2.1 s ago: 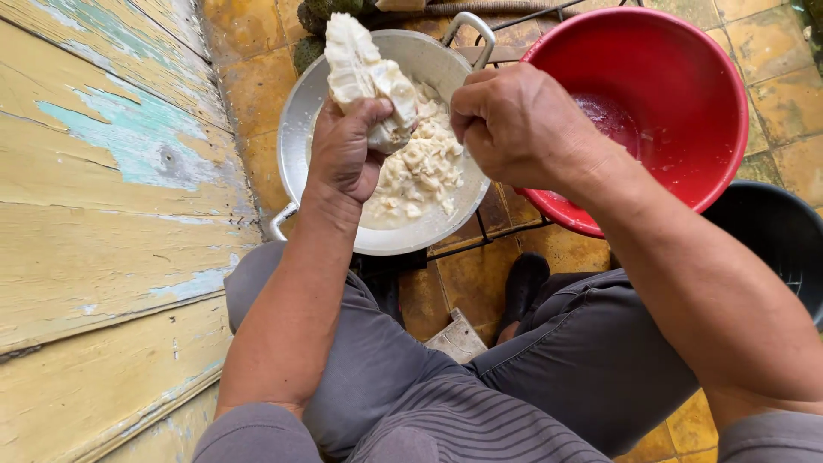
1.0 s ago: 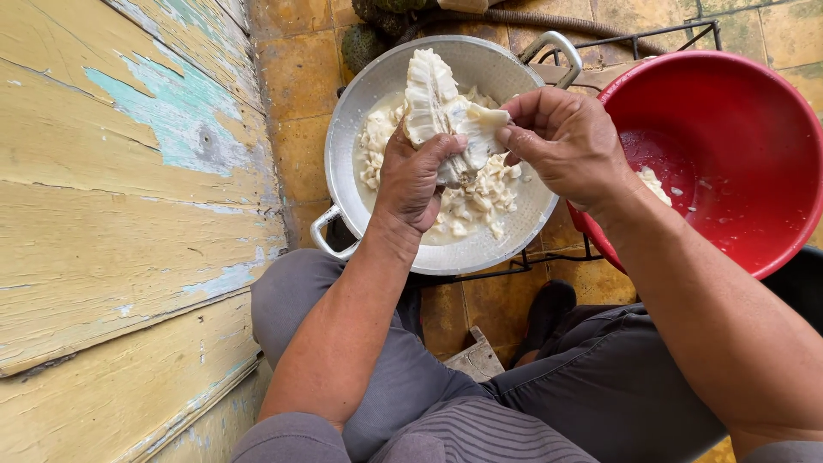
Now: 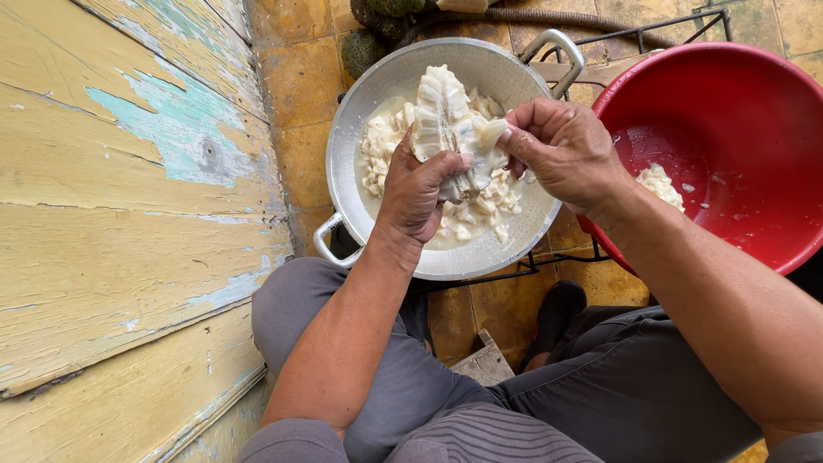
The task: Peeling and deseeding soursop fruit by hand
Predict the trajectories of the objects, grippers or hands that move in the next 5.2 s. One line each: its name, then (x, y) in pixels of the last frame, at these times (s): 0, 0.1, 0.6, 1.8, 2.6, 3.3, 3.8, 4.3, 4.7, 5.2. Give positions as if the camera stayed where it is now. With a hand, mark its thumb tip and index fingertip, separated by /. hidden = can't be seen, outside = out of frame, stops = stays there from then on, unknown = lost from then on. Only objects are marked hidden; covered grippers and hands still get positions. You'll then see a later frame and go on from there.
white soursop pulp chunk: (453, 134) (450, 133) (445, 129) (458, 132) (456, 127) (452, 129) (466, 130) (461, 129) (457, 130) (419, 128)
left hand: (471, 159)/(450, 133) (467, 157)/(446, 133) (467, 151)/(445, 132) (477, 158)/(458, 130) (471, 146)/(453, 125) (462, 148)/(447, 134) (481, 150)/(464, 128) (463, 153)/(453, 130) (459, 152)/(449, 132) (429, 140)/(414, 131)
right hand: (498, 141)/(504, 136) (503, 139)/(506, 133) (498, 152)/(497, 133) (506, 155)/(504, 144) (498, 166)/(503, 153) (522, 147)/(517, 142) (502, 155)/(507, 142) (512, 149)/(514, 145) (520, 149)/(518, 147) (519, 195)/(529, 178)

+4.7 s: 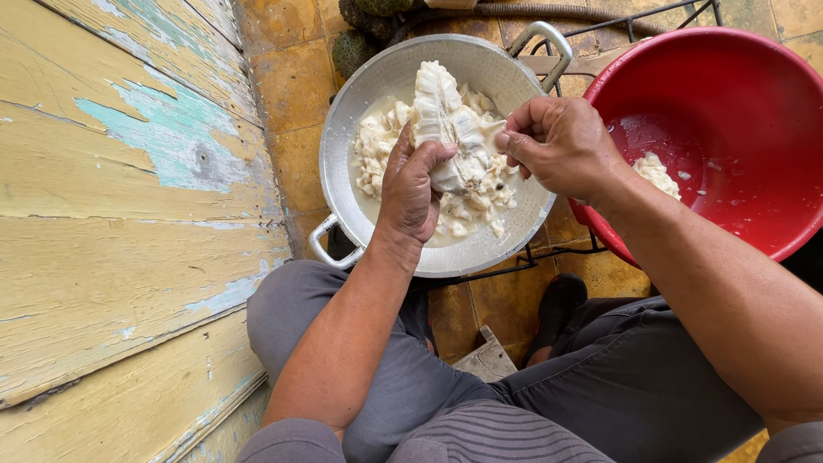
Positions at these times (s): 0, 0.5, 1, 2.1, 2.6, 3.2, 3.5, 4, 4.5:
white soursop pulp chunk: (445, 126) (408, 125) (408, 120) (467, 137) (455, 131) (451, 128) (454, 129) (438, 125) (455, 134)
left hand: (448, 148)/(437, 128) (419, 137)/(404, 129) (424, 132)/(408, 123) (460, 165)/(444, 116) (441, 157)/(439, 113) (437, 153)/(444, 120) (435, 153)/(453, 130) (426, 147)/(429, 139) (453, 157)/(454, 129)
right hand: (509, 142)/(507, 140) (513, 189)/(522, 172) (509, 157)/(506, 157) (499, 142)/(499, 133) (495, 140)/(501, 130) (504, 129)/(497, 124) (524, 126)/(509, 123) (525, 127)/(518, 134) (490, 150)/(494, 142)

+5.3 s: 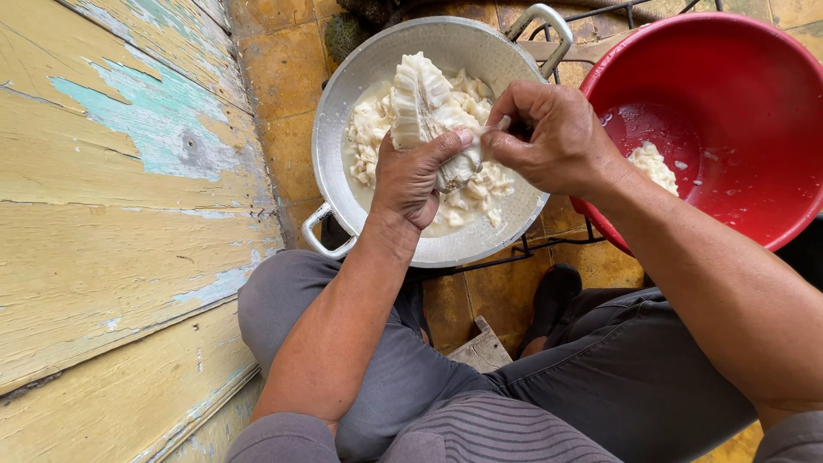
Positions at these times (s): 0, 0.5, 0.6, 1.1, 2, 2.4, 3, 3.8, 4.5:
white soursop pulp chunk: (432, 120) (422, 116) (423, 115) (428, 119) (441, 129) (445, 131) (452, 135) (426, 122) (435, 125)
left hand: (460, 141)/(450, 115) (439, 132)/(431, 111) (444, 137)/(434, 112) (458, 139)/(433, 124) (479, 144)/(451, 128) (474, 161)/(460, 129) (478, 163)/(466, 127) (451, 135)/(449, 119) (433, 119)/(455, 111)
right hand: (487, 143)/(497, 137) (497, 147)/(490, 126) (490, 153)/(483, 126) (490, 153)/(491, 142) (487, 150)/(502, 160) (496, 147)/(507, 150) (488, 151)/(493, 147) (480, 150)/(484, 128) (487, 130)/(489, 133)

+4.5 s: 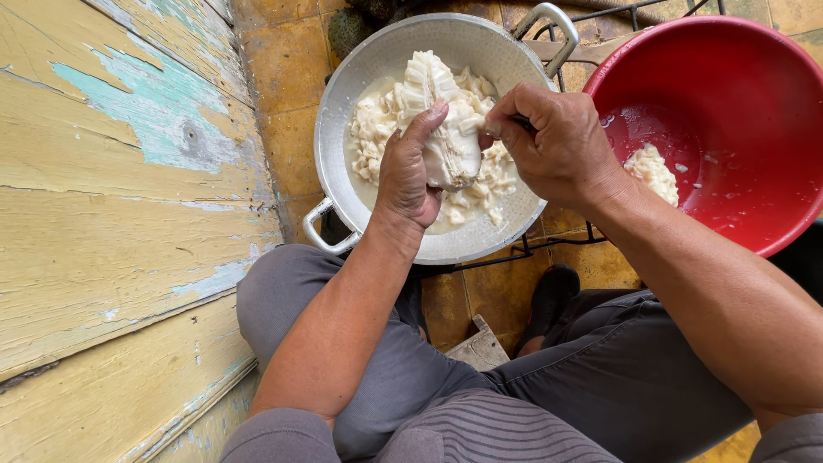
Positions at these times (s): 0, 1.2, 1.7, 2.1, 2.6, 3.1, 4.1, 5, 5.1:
white soursop pulp chunk: (440, 120) (423, 108) (444, 115) (459, 122) (453, 117) (463, 115) (457, 122) (466, 130) (465, 128)
left hand: (439, 113)/(460, 106) (416, 94)/(421, 86) (426, 97)/(410, 92) (448, 107)/(447, 102) (421, 111)/(416, 91) (453, 110)/(437, 88) (435, 108)/(439, 95) (468, 121)/(465, 109) (468, 119)/(461, 106)
right hand: (493, 126)/(495, 129) (500, 127)/(484, 123) (475, 143)/(486, 127) (479, 144)/(483, 131) (513, 121)/(511, 104) (489, 143)/(498, 145) (496, 134)/(492, 89) (497, 141)/(503, 130) (505, 134)/(512, 128)

